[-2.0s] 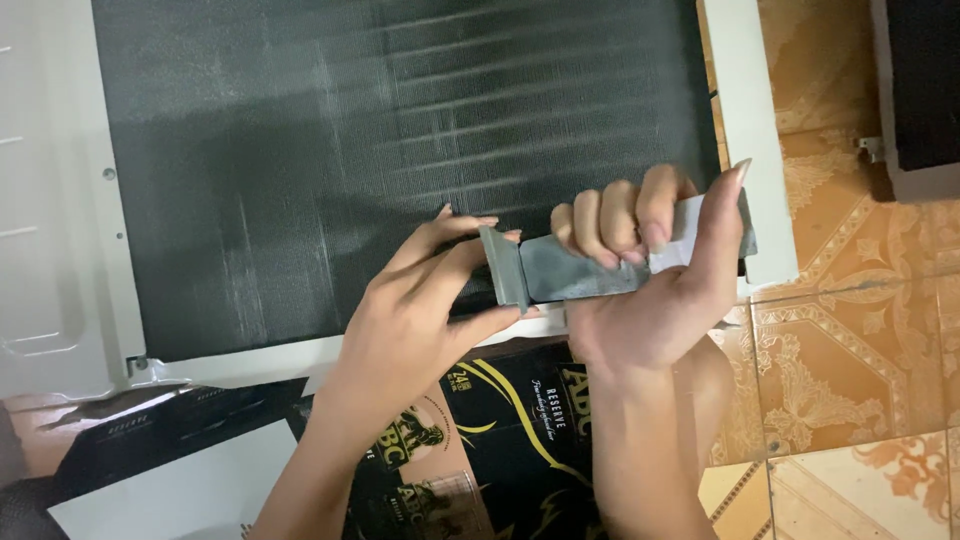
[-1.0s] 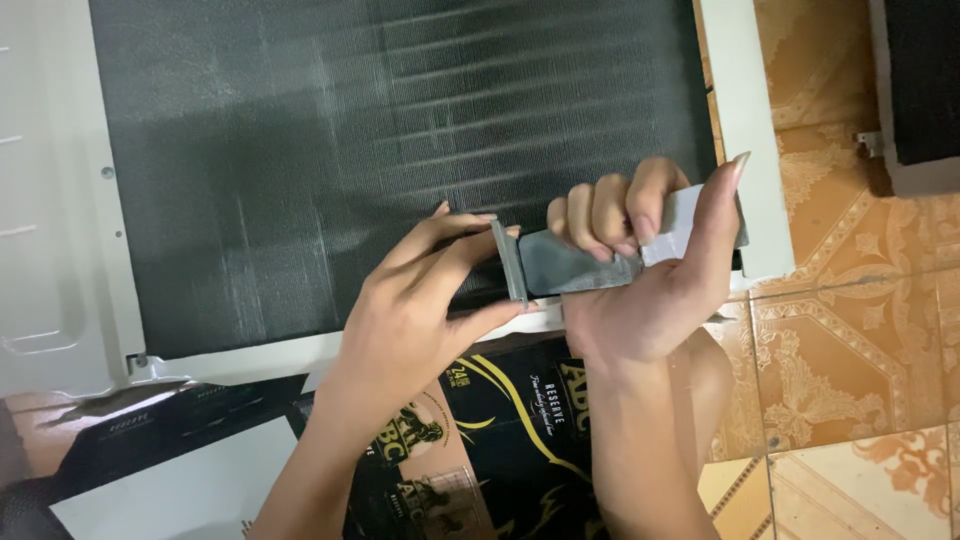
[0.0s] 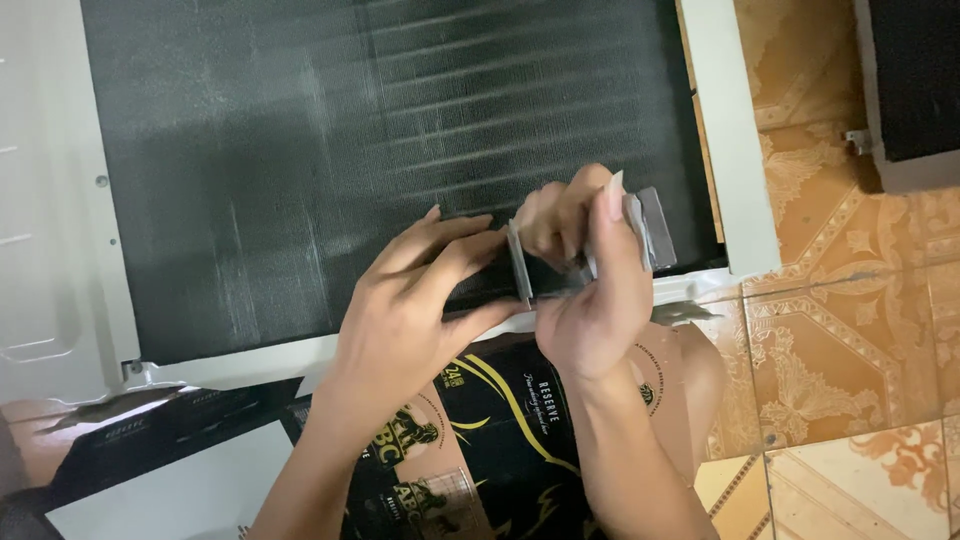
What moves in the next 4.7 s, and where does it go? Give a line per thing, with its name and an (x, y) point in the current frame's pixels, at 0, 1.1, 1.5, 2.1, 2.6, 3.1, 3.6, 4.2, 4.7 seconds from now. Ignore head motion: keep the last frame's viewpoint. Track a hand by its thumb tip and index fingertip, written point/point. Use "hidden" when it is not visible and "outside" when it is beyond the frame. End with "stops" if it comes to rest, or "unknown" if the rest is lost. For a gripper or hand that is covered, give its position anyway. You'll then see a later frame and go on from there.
bare gray metal strip: (519, 264) (498, 265) (499, 256) (501, 244) (507, 240) (498, 250) (444, 255) (361, 206) (381, 199)
metal strip with white-taped handle: (597, 245) (620, 242) (620, 238) (607, 236) (600, 234) (623, 227) (713, 230) (660, 227) (661, 223)
left hand: (519, 309)/(493, 244) (509, 305)/(488, 241) (514, 302)/(487, 240) (517, 294)/(490, 226) (515, 294)/(491, 231) (515, 295)/(488, 238) (511, 293)/(471, 214) (460, 260)/(397, 186) (481, 277)/(422, 199)
right hand: (608, 197)/(573, 243) (693, 184)/(633, 249) (690, 175)/(625, 244) (665, 178)/(594, 231) (638, 190)/(574, 236) (716, 169)/(643, 237) (821, 169)/(739, 225) (780, 152)/(715, 206) (776, 154)/(695, 209)

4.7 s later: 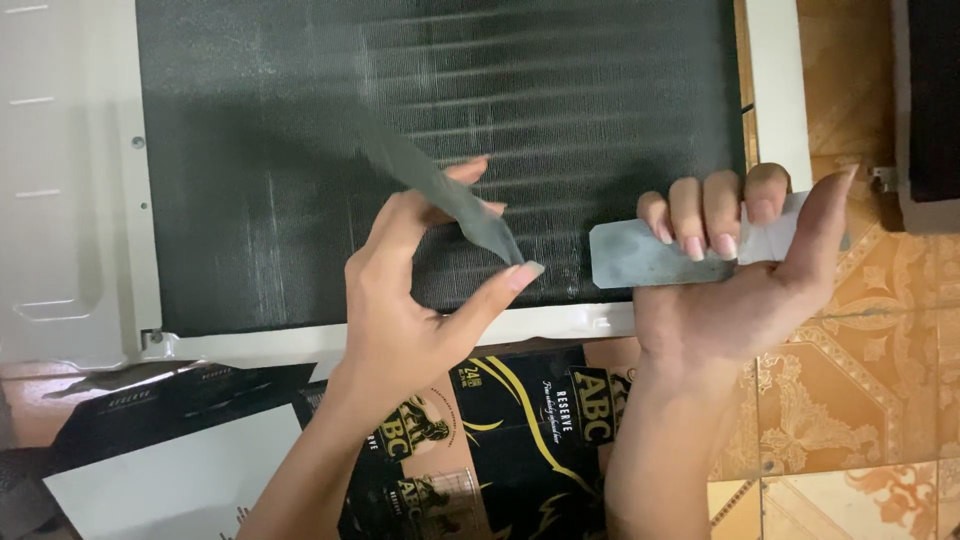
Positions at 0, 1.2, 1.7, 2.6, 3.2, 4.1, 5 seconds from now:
bare gray metal strip: (435, 186) (526, 284) (538, 271) (541, 277) (542, 275) (554, 267) (541, 263)
metal strip with white-taped handle: (720, 241) (745, 258) (729, 253) stops
left hand: (527, 276)/(478, 191) (547, 311)/(543, 236) (557, 304)/(553, 228) (563, 311)/(559, 235) (565, 310)/(554, 242) (567, 310)/(556, 233) (574, 301)/(560, 224)
right hand: (851, 185)/(761, 231) (931, 266)/(774, 262) (914, 232)/(757, 258) (909, 228)/(740, 249) (919, 231)/(749, 247) (909, 236)/(744, 247) (924, 230)/(749, 250)

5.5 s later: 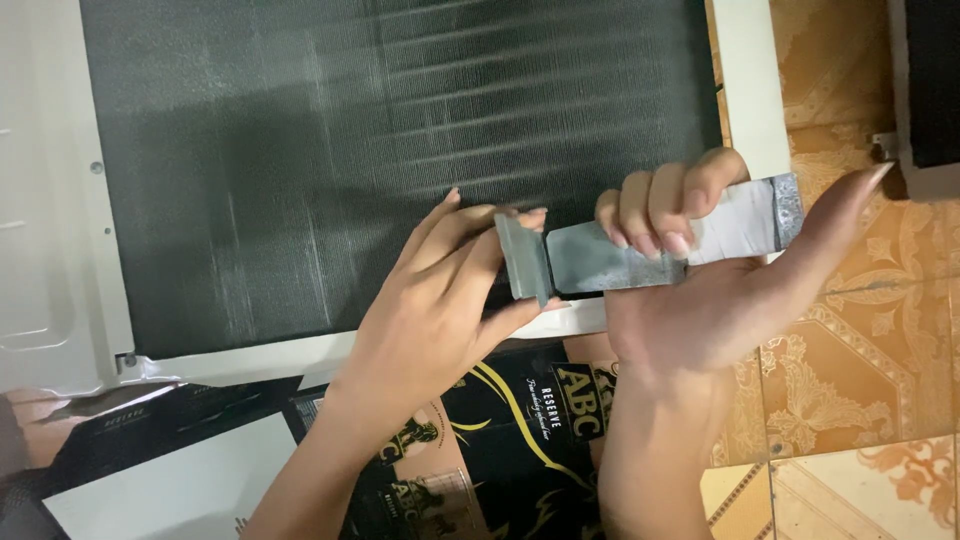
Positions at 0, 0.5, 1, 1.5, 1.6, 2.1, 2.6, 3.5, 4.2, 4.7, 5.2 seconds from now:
bare gray metal strip: (522, 260) (525, 265) (523, 266) (522, 269) (524, 269) (523, 269) (525, 273) (488, 274) (493, 276) (494, 275) (502, 279)
metal strip with white-taped handle: (672, 237) (667, 236) (658, 239) (654, 236) (655, 237) (646, 245) (678, 240) (767, 244) (680, 246) (663, 244) (660, 244)
left hand: (543, 304)/(528, 217) (542, 305)/(530, 223) (549, 307)/(519, 241) (546, 309)/(527, 229) (544, 309)/(528, 230) (546, 305)/(525, 231) (542, 303)/(533, 228) (545, 312)/(527, 240) (536, 313)/(525, 221) (537, 305)/(524, 215) (543, 310)/(526, 228)
right hand: (870, 200)/(689, 238) (864, 217)/(674, 235) (751, 173)/(644, 208) (688, 177)/(627, 206) (693, 174)/(636, 204) (672, 188)/(617, 223) (739, 172)/(676, 228) (787, 177)/(716, 159) (676, 228)/(673, 203) (657, 234)/(658, 209) (654, 234)/(656, 209)

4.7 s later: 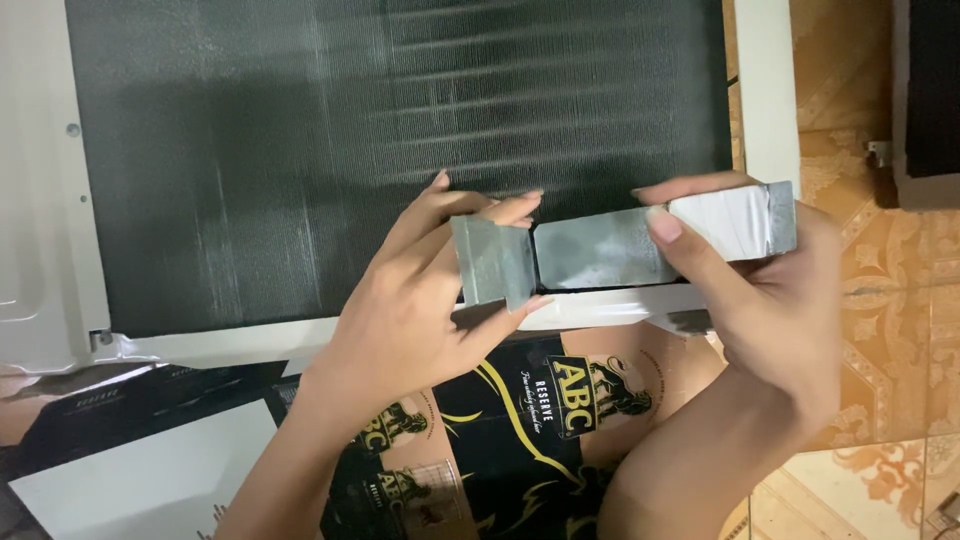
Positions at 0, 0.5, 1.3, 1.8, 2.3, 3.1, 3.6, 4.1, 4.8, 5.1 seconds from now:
bare gray metal strip: (494, 262) (501, 267) (491, 258) (502, 276) (524, 274) (510, 273) (504, 275) (511, 268) (518, 268) (521, 265)
left hand: (535, 295)/(528, 201) (541, 300)/(529, 215) (539, 298)/(523, 209) (546, 308)/(530, 230) (528, 299)/(535, 233) (537, 297)/(528, 226) (544, 300)/(530, 217) (542, 298)/(523, 239) (540, 295)/(526, 228) (539, 294)/(531, 221)
right hand: (659, 228)/(661, 203) (657, 228)/(659, 203) (662, 221)/(660, 203) (654, 232)/(658, 207) (633, 246)/(631, 212) (653, 224)/(647, 205) (654, 227)/(650, 205) (653, 225)/(646, 209) (648, 235)/(645, 209) (627, 248)/(639, 213)

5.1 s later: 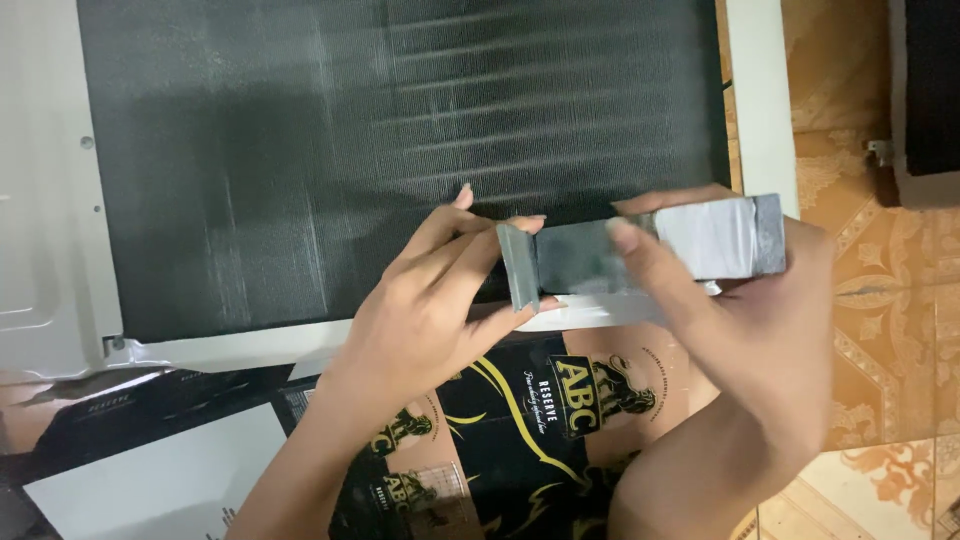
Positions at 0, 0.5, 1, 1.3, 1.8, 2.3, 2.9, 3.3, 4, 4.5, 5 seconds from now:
bare gray metal strip: (518, 267) (522, 266) (524, 267) (530, 268) (524, 271) (524, 280) (502, 276) (501, 268) (513, 271) (531, 281) (530, 275)
right hand: (622, 248)/(633, 214) (598, 245)/(602, 217) (583, 254)/(591, 223) (585, 249)/(589, 225) (584, 244)/(583, 223) (601, 234)/(608, 218) (603, 238)/(607, 222) (593, 243)/(600, 223) (598, 246)/(601, 223) (594, 248)/(591, 227) (587, 244)/(585, 227)

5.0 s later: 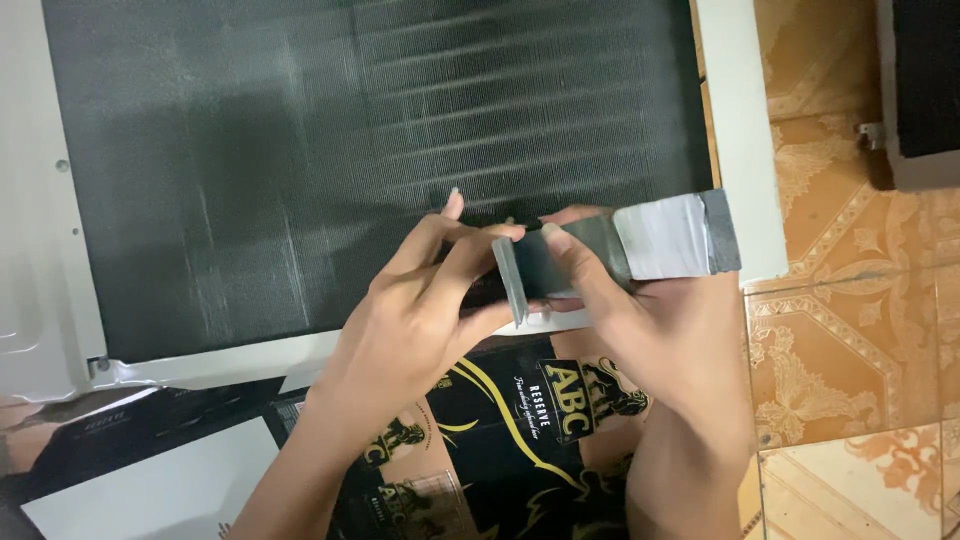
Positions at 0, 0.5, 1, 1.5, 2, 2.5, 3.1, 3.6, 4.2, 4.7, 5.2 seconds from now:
bare gray metal strip: (510, 279) (508, 272) (484, 281) (494, 276) (498, 275) (513, 277) (508, 286) (485, 273) (494, 272) (498, 275) (501, 275)
metal strip with white-taped handle: (617, 247) (629, 239) (637, 240) (624, 241) (626, 242) (618, 240) (651, 231) (639, 240) (634, 238) stops
right hand: (564, 246)/(563, 229) (570, 236)/(574, 219) (578, 236)/(577, 222) (566, 243)/(569, 226) (570, 241)/(569, 227) (566, 239)/(566, 222) (587, 231)/(589, 210) (578, 241)/(582, 224) stops

